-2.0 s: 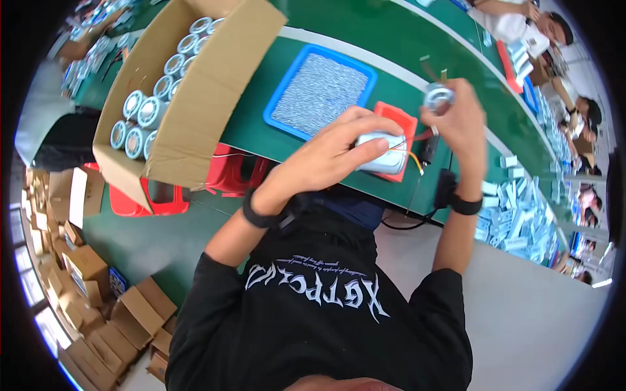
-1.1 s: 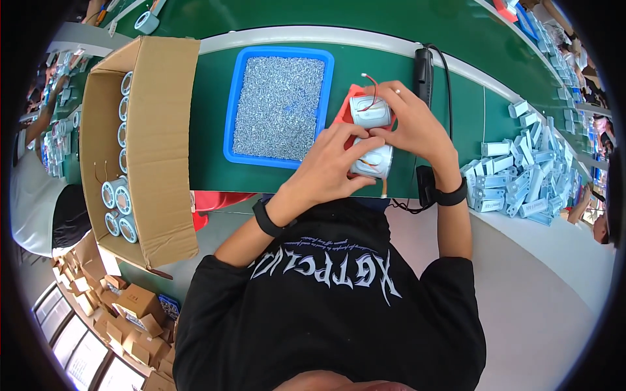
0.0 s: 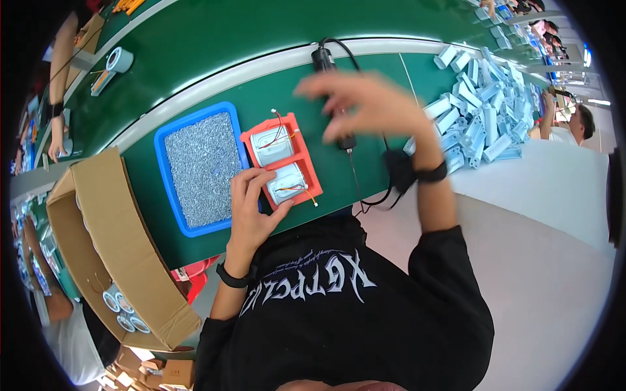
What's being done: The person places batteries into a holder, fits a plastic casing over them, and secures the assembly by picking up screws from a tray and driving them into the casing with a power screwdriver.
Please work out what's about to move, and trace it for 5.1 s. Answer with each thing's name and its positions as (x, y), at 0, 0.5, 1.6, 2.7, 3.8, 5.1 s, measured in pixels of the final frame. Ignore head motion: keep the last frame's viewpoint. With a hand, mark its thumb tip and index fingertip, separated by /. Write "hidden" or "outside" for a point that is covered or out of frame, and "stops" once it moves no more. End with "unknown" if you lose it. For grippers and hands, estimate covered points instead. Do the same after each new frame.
light blue cylindrical battery unit with wires: (272, 146) (272, 146) (287, 139) (275, 133) (273, 146) (276, 142)
long light blue plastic casing: hidden hidden (443, 97) (305, 123) (268, 139) (280, 135)
left hand: (287, 202)/(274, 174) (290, 201)/(277, 175) (291, 145)/(291, 132) (285, 149)/(291, 143) (286, 158)/(270, 129) (298, 184)/(299, 176)
right hand: (340, 112)/(325, 78) (444, 52)/(459, 50) (411, 97)/(416, 69) (330, 129)/(324, 84) (290, 148)/(279, 125) (392, 63)/(404, 60)

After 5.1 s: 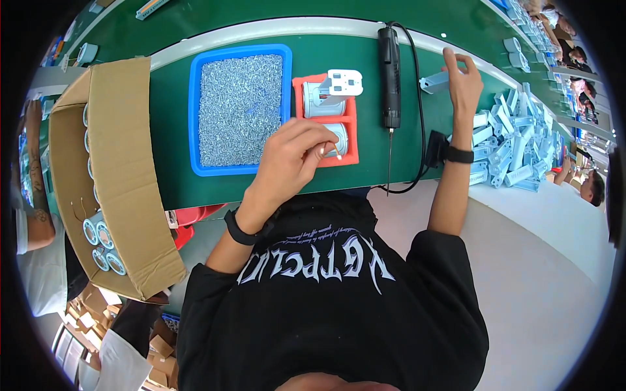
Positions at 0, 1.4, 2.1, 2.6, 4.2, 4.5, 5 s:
light blue cylindrical battery unit with wires: (333, 140) (330, 131) (319, 142) (321, 142) (314, 140) stops
long light blue plastic casing: (437, 81) (378, 161) (346, 146) (346, 137) (357, 133) (359, 138) (359, 149)
black power screwdriver: (390, 78) (390, 78) (390, 78) (390, 78) hidden (568, 178) (538, 170)
left hand: (331, 147)/(335, 139) (336, 148)/(340, 136) (324, 158)/(321, 122) (328, 161)/(323, 125) (285, 135)/(286, 129) (327, 149)/(330, 141) (330, 152)/(334, 146)
right hand: (441, 62)/(450, 63) (364, 180)/(388, 128) (339, 154)/(338, 129) (341, 151)/(341, 124) unknown

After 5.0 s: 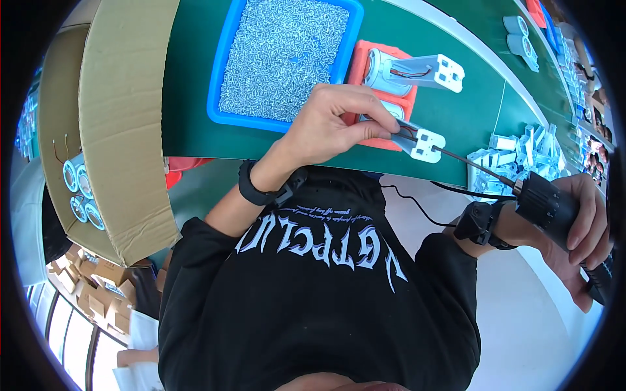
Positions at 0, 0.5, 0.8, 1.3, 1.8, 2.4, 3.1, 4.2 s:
black power screwdriver: (562, 223) (556, 235) (558, 242) (549, 254) (530, 257) (528, 239) (529, 231) (527, 228)
left hand: (384, 133)/(392, 129) (388, 134)/(396, 131) (388, 138)/(394, 132) (385, 144)/(396, 134) (305, 103)/(305, 98) (307, 101)/(308, 98) (313, 95)/(310, 91) (343, 98)/(351, 92)

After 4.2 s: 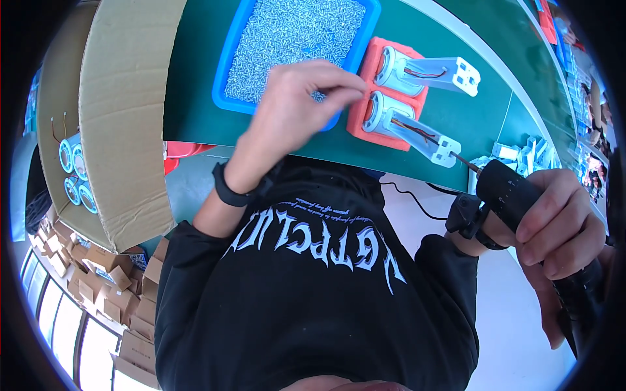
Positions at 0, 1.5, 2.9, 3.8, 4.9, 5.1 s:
black power screwdriver: (536, 235) (558, 233) (539, 230) (538, 224) (555, 221) (555, 223)
left hand: (352, 93)/(360, 87) (392, 131)/(401, 123) (321, 88)/(324, 82) (376, 110)/(377, 103) (387, 126)/(396, 122) (395, 127)/(404, 121)
right hand: (520, 302)/(548, 280) (573, 322)/(583, 277) (533, 334)/(555, 286) (530, 304)/(557, 270) unknown

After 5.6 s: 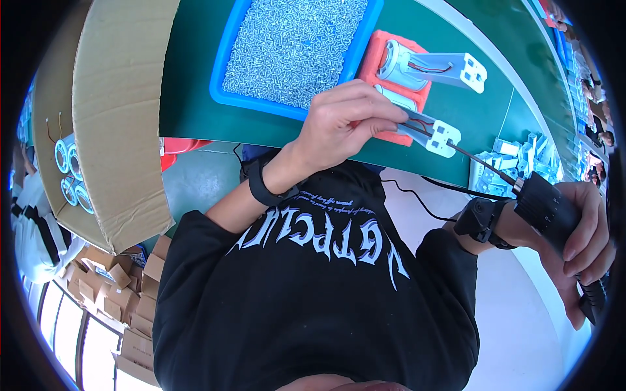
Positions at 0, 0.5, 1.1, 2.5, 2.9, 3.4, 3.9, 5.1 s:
light blue cylindrical battery unit with wires: (396, 100) (390, 113) (394, 111) (396, 105) stops
long light blue plastic casing: (449, 69) (449, 69) (449, 69) (449, 69) (449, 69) (452, 82) (459, 81) (456, 85)
black power screwdriver: (560, 230) (549, 235) (534, 244) hidden (584, 189) (584, 195) (581, 197) (568, 188)
left hand: (391, 124)/(400, 116) (397, 134)/(405, 111) (388, 133)/(401, 109) (318, 78)/(323, 73) (362, 60)/(366, 55) (413, 84)/(422, 74) (406, 71)/(423, 65) (407, 72)/(417, 64)

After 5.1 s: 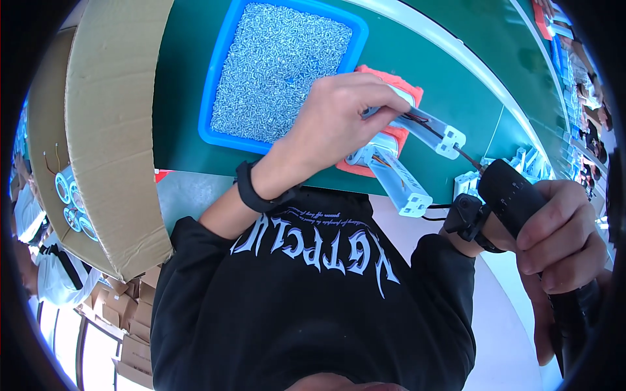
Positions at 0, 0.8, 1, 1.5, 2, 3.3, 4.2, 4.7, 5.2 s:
long light blue plastic casing: (433, 132) (429, 125) (427, 125) (431, 126) (427, 129) (430, 117) (432, 124) (429, 125) (427, 126)
black power screwdriver: (537, 237) (566, 220) (566, 221) (563, 227) hidden hidden (565, 213) (564, 220) (541, 225)
left hand: (388, 109)/(399, 102) (385, 109)/(397, 103) (387, 116)/(400, 108) (388, 112)/(409, 110) (389, 113)/(406, 106) (386, 98)/(395, 90) (381, 107)/(403, 109) (384, 112)/(405, 104) (387, 121)/(408, 98)

